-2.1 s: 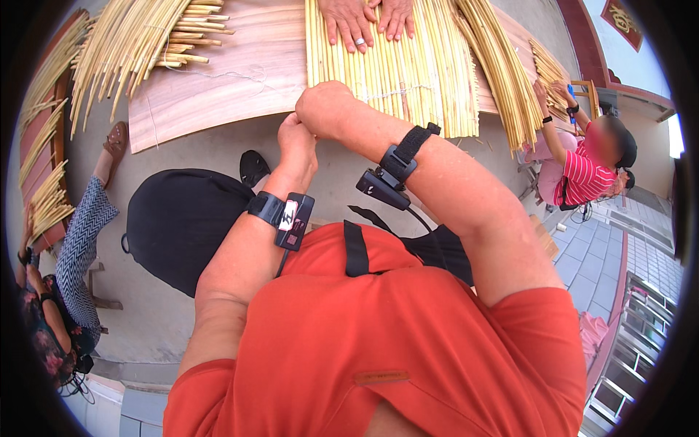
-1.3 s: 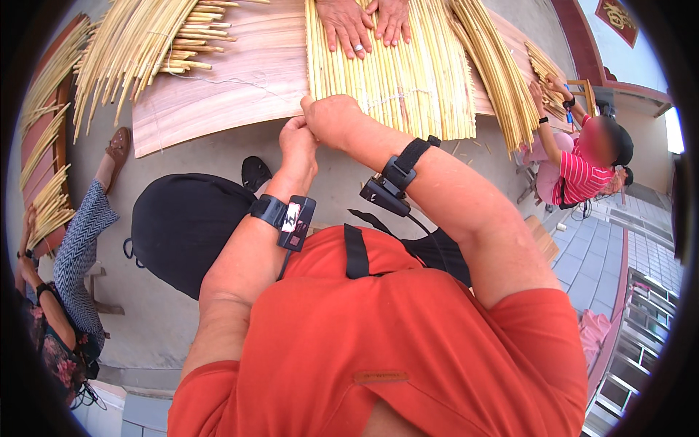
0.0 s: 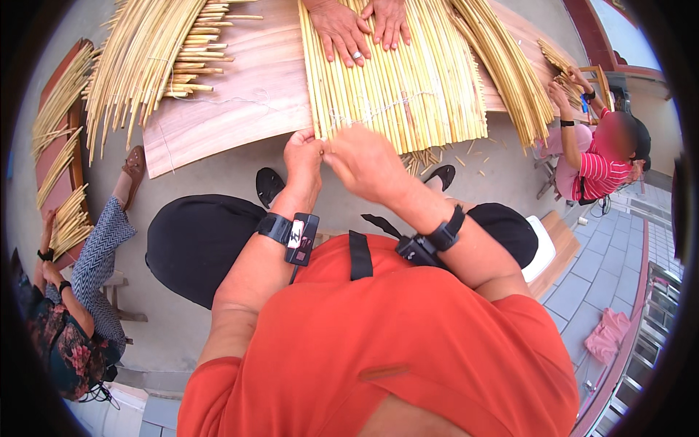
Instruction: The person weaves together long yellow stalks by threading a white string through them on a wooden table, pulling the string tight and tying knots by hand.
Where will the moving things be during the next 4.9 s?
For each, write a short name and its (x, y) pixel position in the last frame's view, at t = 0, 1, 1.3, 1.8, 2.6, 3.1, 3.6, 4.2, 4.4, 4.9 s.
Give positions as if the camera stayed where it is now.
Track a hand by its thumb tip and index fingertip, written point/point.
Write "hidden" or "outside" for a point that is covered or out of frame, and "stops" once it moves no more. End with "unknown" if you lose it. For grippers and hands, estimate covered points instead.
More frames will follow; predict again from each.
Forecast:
woven mat of yellow stalks: (388, 68) (397, 78) (397, 83) (395, 86) (399, 83) (397, 84) (394, 87) (400, 85) stops
white string: (384, 106) (369, 124) (365, 125) (348, 136) (305, 128) (326, 125) (355, 185) (374, 189) (392, 182) (417, 201)
left hand: (325, 138)/(322, 128) (313, 150)/(309, 140) (318, 151)/(312, 141) (316, 150)/(313, 138) (311, 144)/(311, 136) (315, 147)/(313, 138) (319, 146)/(317, 137) (342, 156)/(345, 155) (336, 144)/(342, 147) (361, 150)/(367, 157)
right hand: (334, 158)/(334, 147) (318, 143)/(313, 144) (320, 141)/(313, 142) (373, 144)/(364, 140) (394, 165)/(387, 164) (341, 144)/(340, 159) (408, 182)/(408, 184) (409, 198)/(410, 199) (432, 193)/(436, 199) (459, 232)/(476, 236)

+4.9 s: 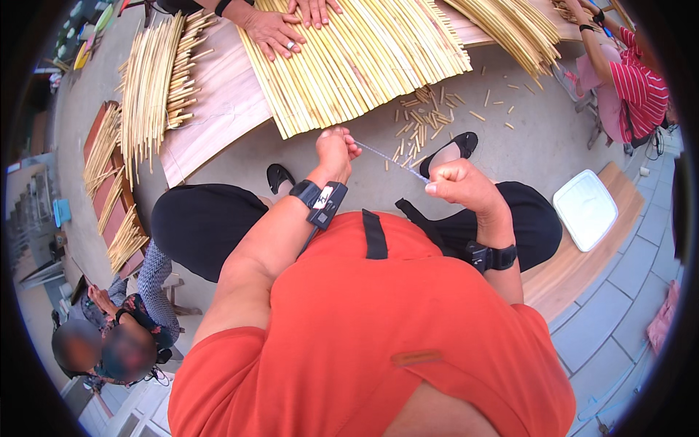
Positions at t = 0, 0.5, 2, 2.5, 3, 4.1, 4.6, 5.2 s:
white string: (391, 162) (393, 169) (407, 80) (410, 90) (303, 50) (337, 102) (337, 107) (338, 111)
left hand: (337, 126)/(345, 131) (333, 128)/(341, 129) (304, 129)/(316, 121) (307, 129)/(313, 123) (316, 113)/(319, 105) (311, 133)/(315, 118) stops
right hand: (429, 185)/(459, 187) (432, 206)/(461, 203) (462, 55)/(467, 84) (468, 67)/(472, 91) outside (329, 141)/(339, 147) (337, 128)/(347, 134) (340, 132)/(347, 138)

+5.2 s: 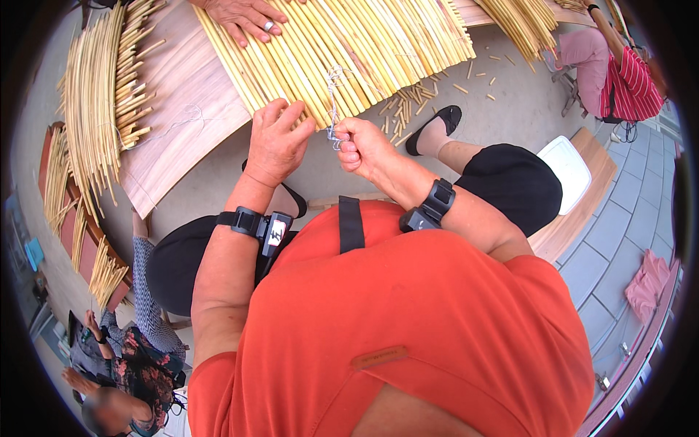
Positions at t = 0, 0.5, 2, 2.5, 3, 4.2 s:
white string: (333, 104) (330, 93) (301, 67) (266, 73) (307, 129) (289, 72)
left hand: (303, 133)/(311, 123) (298, 134)/(309, 124) (275, 128)/(269, 136) (229, 67)/(227, 66) (224, 70)/(222, 74) (219, 70)/(246, 42)
right hand: (337, 128)/(346, 136) (331, 91)/(341, 99) (267, 45)/(280, 54) (280, 80)/(281, 73) (343, 151)/(336, 155) (252, 91)/(259, 93)

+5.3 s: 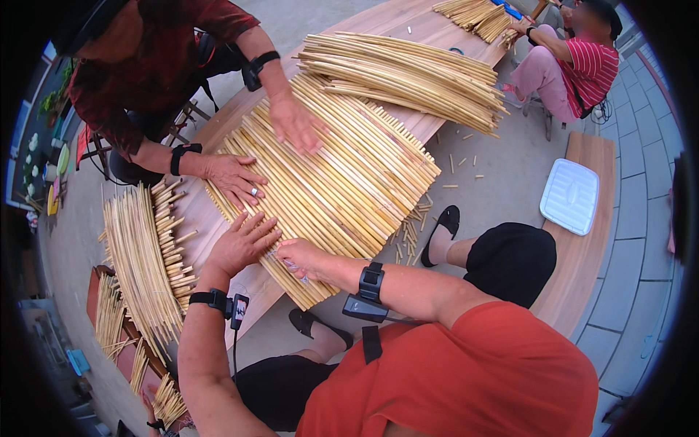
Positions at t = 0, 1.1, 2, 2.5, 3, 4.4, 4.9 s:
woven mat of yellow stalks: (325, 184) (334, 199) (338, 212) (323, 206) (305, 173) (331, 194) (331, 194)
white string: (295, 269) (339, 268) (328, 293) (314, 283) (374, 199) (539, 231) (416, 212)
left hand: (263, 252)/(278, 232) (290, 280)/(306, 253) (283, 304)/(294, 274) (281, 293)/(285, 263) (343, 241)/(324, 207) (380, 176)/(382, 179) (379, 184)/(382, 186)
right hand: (276, 255)/(280, 256) (323, 255)/(330, 256) (304, 278)/(312, 281) (292, 265)/(296, 270) (384, 208)/(386, 211) (649, 269)/(653, 260) (439, 219)/(434, 221)

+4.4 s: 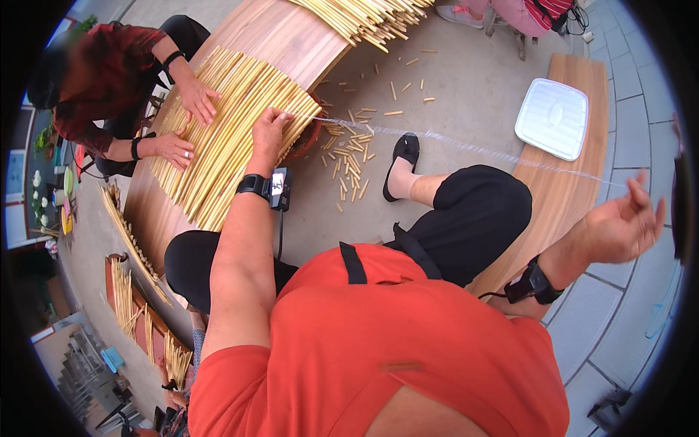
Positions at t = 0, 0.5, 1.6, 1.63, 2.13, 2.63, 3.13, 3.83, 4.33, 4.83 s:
woven mat of yellow stalks: (229, 129) (229, 129) (229, 129) (229, 129) (229, 129) (229, 129) (229, 129) (229, 129) (229, 129) (228, 157)
white string: (437, 137) (317, 142) (293, 118) (292, 118) (296, 143) (307, 168) (287, 160) (293, 167) (263, 122) (260, 119)
left hand: (285, 115)/(288, 118) (282, 123)/(285, 124) (300, 181)/(305, 177) (294, 176)/(302, 173) (272, 159)/(283, 151) (269, 160)/(284, 171) (262, 160)/(290, 160) (284, 179)/(290, 184) (231, 180)/(204, 177) (229, 183)/(203, 180)
right hand: (650, 204)/(655, 190) (335, 144)/(336, 147) (292, 134)/(300, 141) (291, 137)/(300, 143) (295, 166)/(300, 165) (327, 175)/(330, 170) (260, 130)/(262, 125) (266, 157)/(265, 137) (261, 147)/(265, 135) (263, 139)/(249, 138)

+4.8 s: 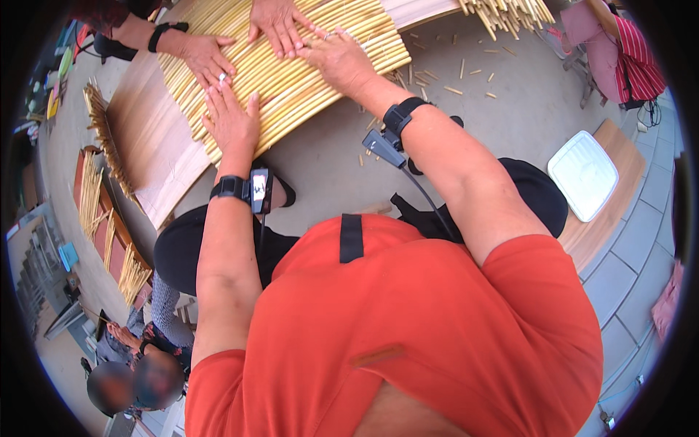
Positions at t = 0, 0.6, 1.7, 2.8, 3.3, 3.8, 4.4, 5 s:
woven mat of yellow stalks: (273, 66) (281, 37) (284, 56) (285, 56) (284, 60) (276, 62) stops
white string: (325, 35) (337, 35) (337, 34) (411, 65) (377, 48) (370, 42) (365, 38) (366, 31)
left hand: (253, 95)/(221, 82) (259, 107)/(238, 85) (289, 109)/(317, 107) (317, 95)/(322, 89) (322, 95)/(327, 89) stops
right hand: (319, 60)/(301, 51) (317, 58)/(302, 49) (312, 59)/(300, 50) (441, 81)/(438, 81) (384, 68)/(388, 70) (372, 65)/(376, 67) (369, 62)/(371, 64) (363, 73)/(360, 70)

